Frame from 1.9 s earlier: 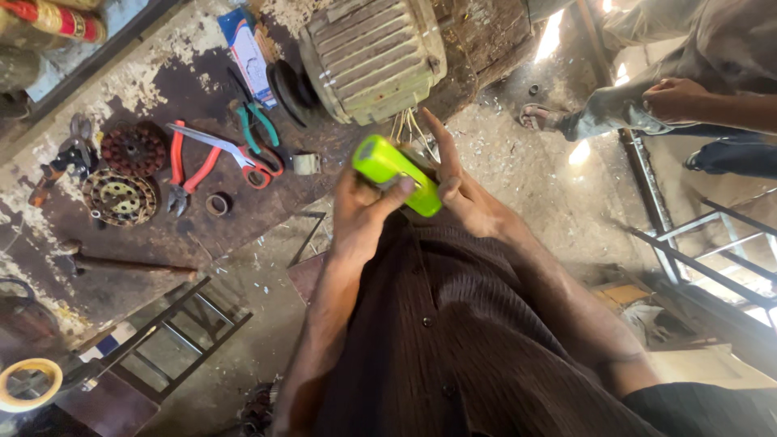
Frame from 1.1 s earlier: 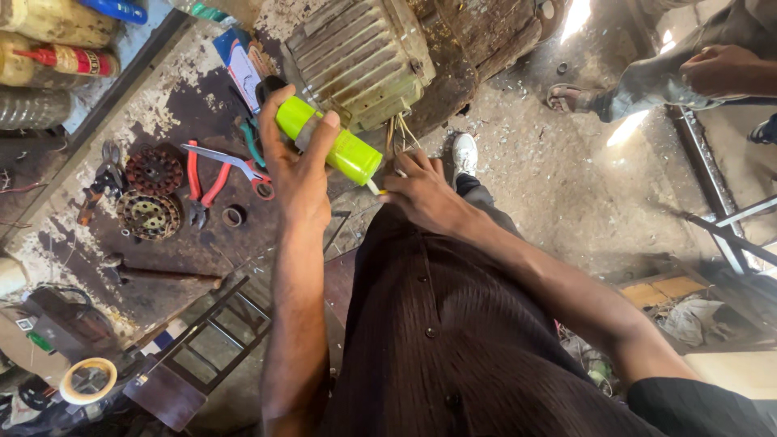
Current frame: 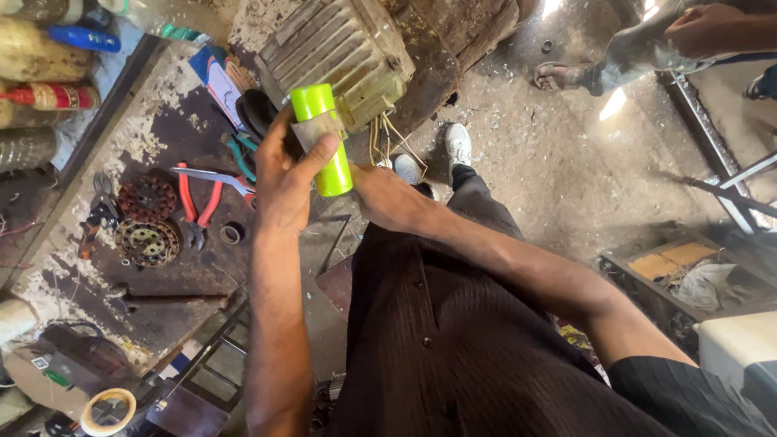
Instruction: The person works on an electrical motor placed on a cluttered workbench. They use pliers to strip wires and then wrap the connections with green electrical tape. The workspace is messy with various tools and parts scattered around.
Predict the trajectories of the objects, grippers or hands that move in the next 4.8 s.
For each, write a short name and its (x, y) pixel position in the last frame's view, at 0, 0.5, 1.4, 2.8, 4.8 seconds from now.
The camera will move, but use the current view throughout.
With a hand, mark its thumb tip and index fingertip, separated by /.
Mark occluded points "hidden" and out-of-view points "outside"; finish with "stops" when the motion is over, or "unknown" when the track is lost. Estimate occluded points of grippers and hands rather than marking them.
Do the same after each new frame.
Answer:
lime green cylindrical capacitor: (322, 140) (355, 134) (458, 80) (384, 76) hidden
curved metal clamp strap: (318, 131) (355, 129) (335, 89) (337, 105) hidden
left hand: (335, 139)/(308, 94) (367, 143)/(346, 85) (341, 108)/(321, 62) (348, 123)/(331, 81) unknown
right hand: (358, 190)/(344, 174) (351, 197)/(352, 140) (450, 92)/(472, 75) (417, 67)/(395, 48) (489, 258)/(497, 247)

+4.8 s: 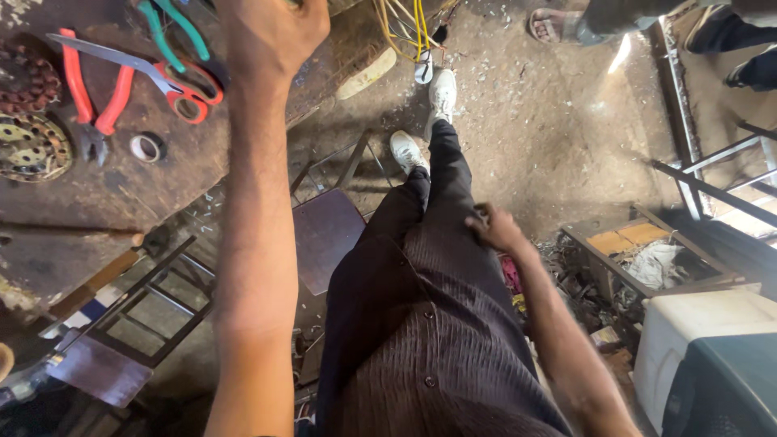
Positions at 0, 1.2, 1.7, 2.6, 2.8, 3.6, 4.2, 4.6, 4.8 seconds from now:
right hand: (469, 216)/(478, 205) (465, 121)/(467, 113) (470, 146)/(471, 141) outside outside outside outside outside outside

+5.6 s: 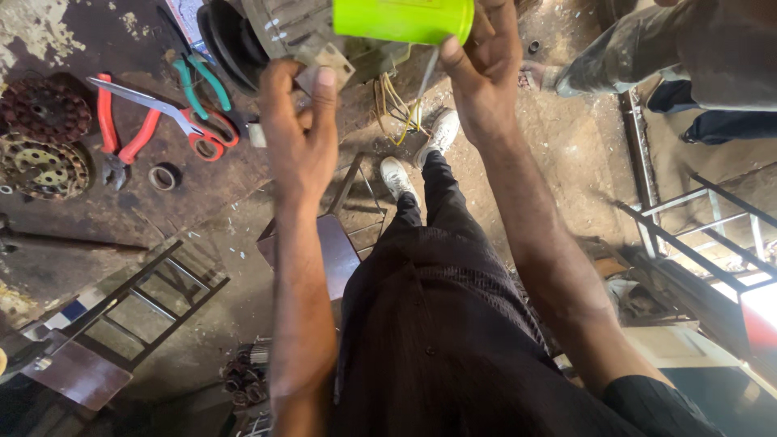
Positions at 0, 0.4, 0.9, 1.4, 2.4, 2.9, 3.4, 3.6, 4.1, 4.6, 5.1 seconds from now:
lime green cylindrical capacitor: (402, 17) (331, 164) (176, 127) (201, 125) (214, 155) stops
curved metal clamp strap: (324, 68) (175, 174) (195, 293) (213, 280) (230, 278) (267, 268) (302, 242) (315, 230) (340, 247) (359, 262) (354, 258)
left hand: (322, 80)/(313, 75) (182, 183)/(150, 188) (204, 280)/(179, 283) (225, 279)/(196, 272) (245, 302)/(192, 264) (284, 301)/(229, 257) (321, 273)/(259, 237) (331, 266)/(269, 227) (329, 258)/(310, 232) (349, 259)/(338, 244) (339, 259)/(330, 249)
right hand: (441, 45)/outside (372, 165)/(365, 126) (231, 147)/(220, 114) (265, 156)/(227, 155) (258, 278)/(244, 241) (301, 267)/(281, 222) (334, 242)/(319, 196) (346, 227)/(332, 185) (363, 230)/(333, 205) (368, 265)/(346, 240) (374, 160)/(380, 129)

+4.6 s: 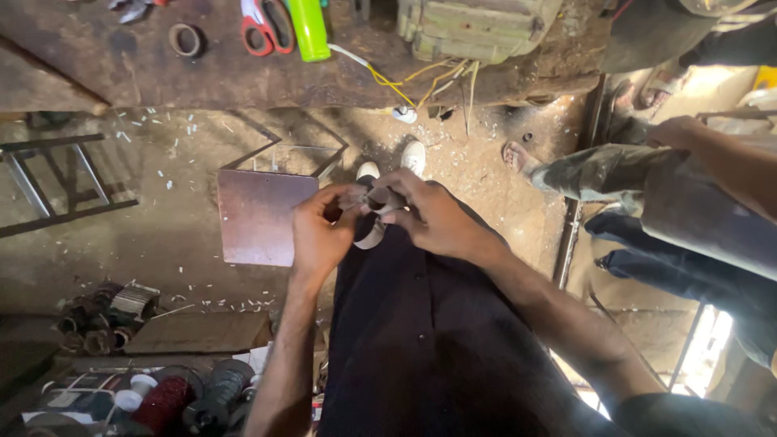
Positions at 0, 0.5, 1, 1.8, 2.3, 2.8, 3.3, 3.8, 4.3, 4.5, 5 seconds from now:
curved metal clamp strap: (375, 212) (361, 211) (341, 194) (357, 186) (358, 185) (368, 175) (375, 187) (354, 200) (365, 174) (374, 165) (284, 185)
small white capacitor with black leads: (404, 114) (404, 114) (367, 171) (373, 173) (377, 179) (384, 177) (393, 169) (405, 178) (412, 171) (395, 124) hidden
left hand: (362, 207)/(360, 188) (345, 205)/(343, 192) (329, 189)/(326, 184) (345, 185)/(343, 177) (350, 191)/(344, 179) (371, 182)/(355, 174) (375, 191)/(358, 173) (341, 197)/(315, 176) (353, 173)/(346, 151) (351, 165)/(343, 143) (278, 150)/(272, 133)
right hand: (387, 217)/(379, 183) (397, 142)/(416, 118) (381, 168)/(374, 158) (382, 173)/(374, 160) (383, 181)/(374, 170) (381, 191)/(376, 166) (392, 175)/(383, 159) (404, 190)/(401, 169) (413, 174)/(411, 174) (385, 181)/(387, 177) (292, 232)/(292, 240)

